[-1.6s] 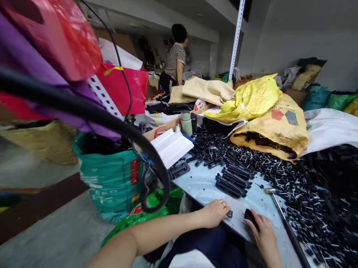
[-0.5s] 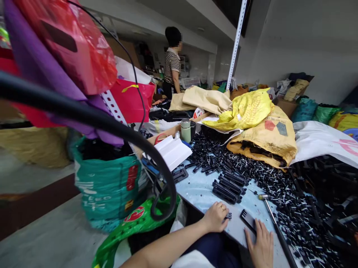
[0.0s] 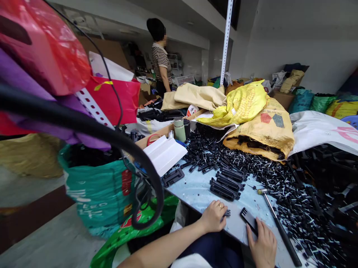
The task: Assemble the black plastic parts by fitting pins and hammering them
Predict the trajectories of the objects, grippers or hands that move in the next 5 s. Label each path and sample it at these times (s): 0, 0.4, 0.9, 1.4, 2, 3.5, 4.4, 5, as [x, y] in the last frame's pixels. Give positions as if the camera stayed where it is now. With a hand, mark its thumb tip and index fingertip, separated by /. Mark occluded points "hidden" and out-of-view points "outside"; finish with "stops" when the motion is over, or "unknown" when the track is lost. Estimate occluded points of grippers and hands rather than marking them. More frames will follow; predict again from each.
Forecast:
wide black plastic bar: [250, 221] [249, 221] [244, 211] [241, 215] [246, 219] [227, 214] [225, 207] [224, 210]
short forked black plastic piece: [227, 214] [226, 214] [223, 199] [228, 206] [233, 208] [215, 220] hidden hidden
long narrow black plastic arm: hidden hidden hidden hidden hidden hidden [248, 226] [241, 235]
left hand: [225, 219]/[227, 211] [225, 218]/[227, 210] [221, 203]/[222, 200] [232, 206]/[236, 199] [234, 211]/[239, 206] [214, 210]/[212, 201] [238, 211]/[240, 209] [234, 225]/[238, 218]
right hand: [247, 227]/[256, 218] [247, 227]/[254, 219] [241, 213]/[242, 205] [235, 208]/[234, 196] [238, 214]/[236, 200] [288, 172]/[290, 168] [245, 228]/[245, 222] [242, 240]/[245, 238]

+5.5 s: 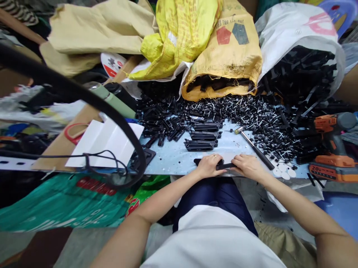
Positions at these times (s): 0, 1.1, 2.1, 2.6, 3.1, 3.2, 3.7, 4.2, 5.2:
wide black plastic bar: [208, 162] [221, 159] [221, 159] [221, 159] [221, 159] [221, 159] [221, 159] [221, 159] [216, 163]
long narrow black plastic arm: [228, 166] [246, 167] [246, 167] [246, 167] [246, 167] [246, 167] [246, 167] [246, 167] [240, 167]
small metal pin with black head: hidden [168, 82] [137, 40] [198, 144] [203, 152] hidden hidden hidden hidden
left hand: [227, 172]/[224, 163] [163, 76]/[150, 61] [125, 19]/outside [204, 147]/[199, 139] [204, 153]/[205, 148] [204, 154]/[207, 150] [207, 156]/[212, 153] [209, 156]/[213, 150] [202, 163]/[205, 158]
right hand: [231, 168]/[235, 165] [253, 137]/[251, 136] [251, 138]/[250, 138] [249, 136]/[249, 138] [245, 133]/[245, 133] [244, 131]/[243, 131] [242, 119]/[244, 119] [249, 123]/[248, 123] [229, 162]/[227, 159]

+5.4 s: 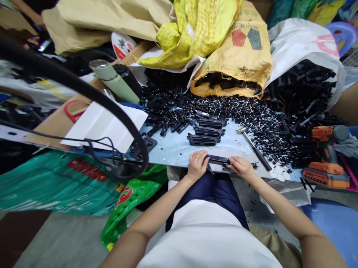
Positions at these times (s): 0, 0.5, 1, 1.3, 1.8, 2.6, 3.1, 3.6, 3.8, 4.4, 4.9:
wide black plastic bar: [218, 159] [222, 159] [224, 225] [209, 165] [203, 103] hidden hidden hidden hidden hidden hidden
long narrow black plastic arm: [239, 166] [236, 163] [239, 219] [218, 168] hidden hidden hidden hidden hidden hidden hidden
wide black plastic bar: hidden hidden hidden hidden hidden hidden [222, 150] [230, 149] [227, 147] [234, 157] [233, 162]
short forked black plastic piece: hidden hidden hidden hidden hidden hidden [163, 121] [170, 120] [195, 137] [205, 147] [222, 156]
left hand: [209, 159]/[212, 153] [223, 168]/[222, 157] [210, 225]/[223, 213] [218, 187]/[220, 160] [216, 144]/[213, 130] [185, 116]/[183, 116] [168, 116]/[168, 115] [178, 123]/[181, 117] [198, 134]/[200, 128] [205, 149]/[207, 142] [225, 156]/[228, 148]
right hand: [229, 165]/[227, 159] [232, 167]/[236, 159] [251, 224]/[228, 208] [211, 146]/[206, 142] [208, 118]/[206, 117] [231, 82]/[229, 80] [227, 151]/[219, 145] [228, 145]/[225, 147] [229, 138]/[222, 148] [230, 150]/[241, 141] [231, 155]/[226, 145]

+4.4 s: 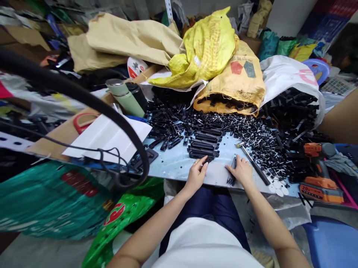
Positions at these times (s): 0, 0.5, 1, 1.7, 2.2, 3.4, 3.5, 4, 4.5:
wide black plastic bar: [233, 171] [234, 176] [236, 175] [228, 177] [224, 174] [214, 173] [214, 173] [222, 173] [222, 173]
short forked black plastic piece: [206, 161] [223, 170] [228, 172] [220, 165] hidden hidden hidden [213, 181] [213, 181]
long narrow black plastic arm: hidden hidden hidden hidden hidden [230, 180] [230, 180] [238, 182] [240, 182]
left hand: [206, 163]/[208, 156] [225, 170]/[228, 162] [228, 174]/[231, 164] [214, 167]/[217, 160] [215, 173]/[222, 170] [227, 183]/[225, 173] [228, 183]/[225, 174] [233, 140]/[234, 140] [234, 139]/[237, 136]
right hand: [229, 165]/[239, 156] [231, 169]/[226, 159] [229, 178]/[228, 162] [223, 166]/[221, 158] [279, 140]/[279, 146] [230, 181]/[234, 179] [231, 181]/[234, 179] [248, 179]/[246, 172] [261, 137]/[257, 132]

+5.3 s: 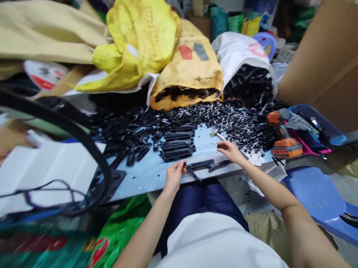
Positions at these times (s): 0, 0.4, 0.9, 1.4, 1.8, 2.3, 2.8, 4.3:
wide black plastic bar: [200, 164] [197, 164] [197, 163] [199, 163] [199, 166] [200, 166] [196, 169] [206, 189]
long narrow black plastic arm: [220, 165] [222, 162] [221, 161] [222, 163] [220, 162] [220, 162] [223, 158] [219, 184]
left hand: [185, 160]/[186, 162] [182, 158]/[184, 161] [185, 160]/[185, 160] [216, 172]/[209, 160] [214, 169]/[208, 161] [214, 169]/[208, 162] [198, 174]/[195, 180] [198, 202]/[203, 173]
right hand: [216, 149]/[214, 145] [211, 159]/[207, 156] [214, 166]/[209, 157] [214, 168]/[208, 157] [216, 166]/[208, 159] [216, 168]/[208, 161] [198, 172]/[191, 166] [195, 173]/[190, 163]

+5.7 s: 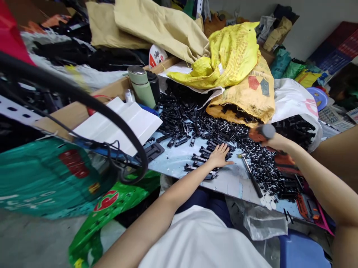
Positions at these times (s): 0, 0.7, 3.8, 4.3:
orange cordless drill: [274, 147] [234, 127] [258, 148] hidden
left hand: [234, 163]/[229, 148] [234, 163]/[229, 148] [212, 180]/[213, 163] [212, 180]/[214, 163]
right hand: [261, 141]/[261, 141] [227, 136]/[229, 134] [245, 152]/[246, 150] unknown

